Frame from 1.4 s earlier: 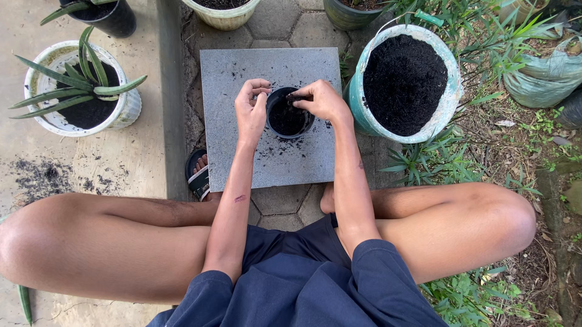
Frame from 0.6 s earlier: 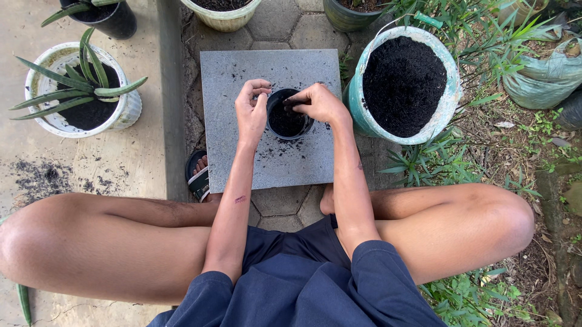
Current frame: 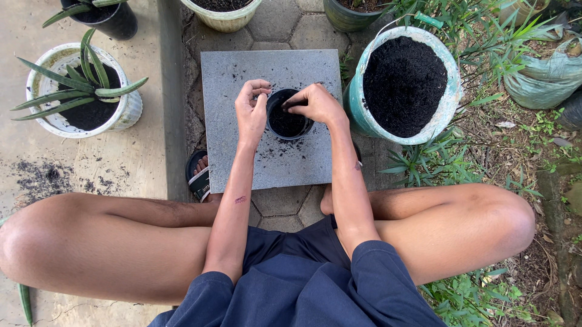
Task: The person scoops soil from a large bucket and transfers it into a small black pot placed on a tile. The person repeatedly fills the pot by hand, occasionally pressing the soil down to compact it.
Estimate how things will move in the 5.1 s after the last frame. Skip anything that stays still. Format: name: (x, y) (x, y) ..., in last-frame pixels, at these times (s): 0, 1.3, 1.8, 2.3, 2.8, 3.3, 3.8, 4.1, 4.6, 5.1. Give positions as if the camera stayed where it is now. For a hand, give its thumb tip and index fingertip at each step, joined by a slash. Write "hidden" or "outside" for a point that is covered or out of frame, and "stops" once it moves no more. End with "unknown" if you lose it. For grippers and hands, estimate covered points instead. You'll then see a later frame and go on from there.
handful of dark soil: hidden hidden hidden (379, 110) (402, 98) (399, 90) (350, 65) (303, 75) (293, 94) (288, 97)
left hand: (262, 96)/(269, 86) (356, 113)/(368, 108) (355, 113)/(365, 111) (350, 110)/(361, 106) (341, 108)/(351, 103) (339, 103)/(349, 98) (302, 93)/(313, 87) (266, 92)/(274, 84) (261, 94)/(269, 85) (267, 90)/(274, 81)
right hand: (287, 111)/(282, 104) (379, 103)/(382, 86) (364, 121)/(367, 105) (372, 113)/(373, 107) (400, 96)/(403, 90) (395, 87)/(399, 82) (346, 64)/(349, 54) (295, 82)/(296, 68) (283, 102)/(280, 90) (281, 104)/(278, 94)

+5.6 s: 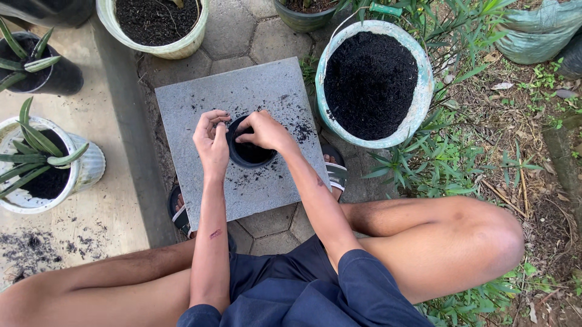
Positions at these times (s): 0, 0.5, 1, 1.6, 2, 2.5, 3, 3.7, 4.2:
left hand: (220, 123)/(226, 114) (224, 119)/(228, 110) (223, 117)/(227, 108) (271, 106)/(279, 98) (297, 107)/(304, 102) (294, 105)/(302, 100) stops
right hand: (238, 141)/(232, 133) (243, 145)/(240, 141) (236, 151)/(237, 147) (306, 101)/(305, 94) (356, 106)/(351, 94) (354, 122)/(343, 108) (360, 124)/(356, 118) (346, 134)/(344, 128) (344, 120)/(344, 113)

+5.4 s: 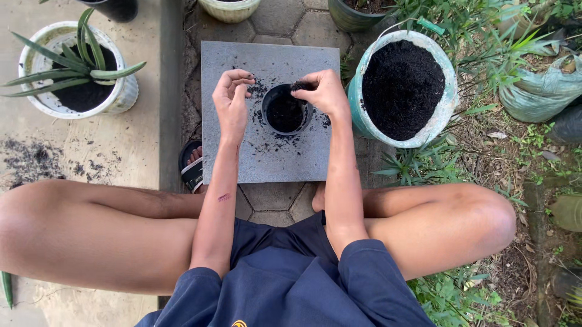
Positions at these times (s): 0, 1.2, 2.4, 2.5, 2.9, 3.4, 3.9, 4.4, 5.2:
handful of dark soil: (302, 88) (290, 97) hidden hidden hidden hidden hidden hidden hidden
left hand: (242, 87)/(249, 78) (254, 92)/(260, 82) (261, 98)/(264, 87) stops
right hand: (295, 94)/(294, 84) (286, 97)/(280, 92) (279, 110)/(278, 110) (280, 105)/(280, 105) (276, 108)/(276, 110) (287, 112)/(288, 115) (288, 117)/(289, 121) (279, 110)/(280, 114) (282, 106)/(285, 110)

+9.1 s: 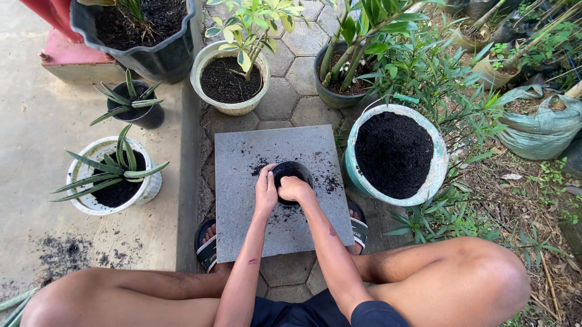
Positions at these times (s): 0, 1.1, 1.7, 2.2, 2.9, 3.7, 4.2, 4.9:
left hand: (268, 172)/(276, 164) (269, 173)/(277, 165) (269, 172)/(277, 164) (270, 169)/(275, 161) (338, 158)/(346, 151) (352, 171)/(359, 168) (348, 169)/(355, 167) (328, 168)/(336, 165)
right hand: (279, 189)/(284, 192) (280, 188)/(286, 190) (285, 191)/(286, 174) (286, 192)/(284, 183) (350, 162)/(352, 157) (370, 189)/(374, 186) (370, 186)/(370, 182) (375, 178)/(376, 173)

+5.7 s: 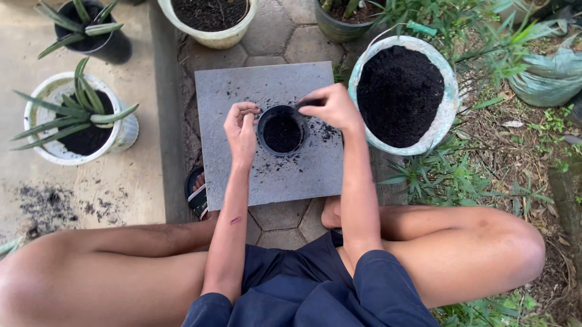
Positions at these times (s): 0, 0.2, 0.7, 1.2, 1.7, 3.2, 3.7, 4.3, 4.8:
handful of dark soil: (309, 104) (290, 115) (286, 113) (285, 117) hidden hidden hidden hidden hidden
left hand: (249, 115)/(256, 109) (251, 118)/(257, 111) (252, 116)/(258, 110) (252, 117)/(258, 110) (253, 118)/(259, 111) (308, 102)/(316, 98) (353, 122)/(364, 120) (345, 119)/(357, 117) (334, 114)/(344, 110)
right hand: (300, 111)/(299, 101) (281, 122)/(279, 112) (283, 117)/(279, 110) (284, 122)/(280, 119) (287, 127)/(279, 121) (366, 98)/(364, 88) (370, 139)/(375, 121) (366, 138)/(367, 133) (376, 125)/(377, 118)

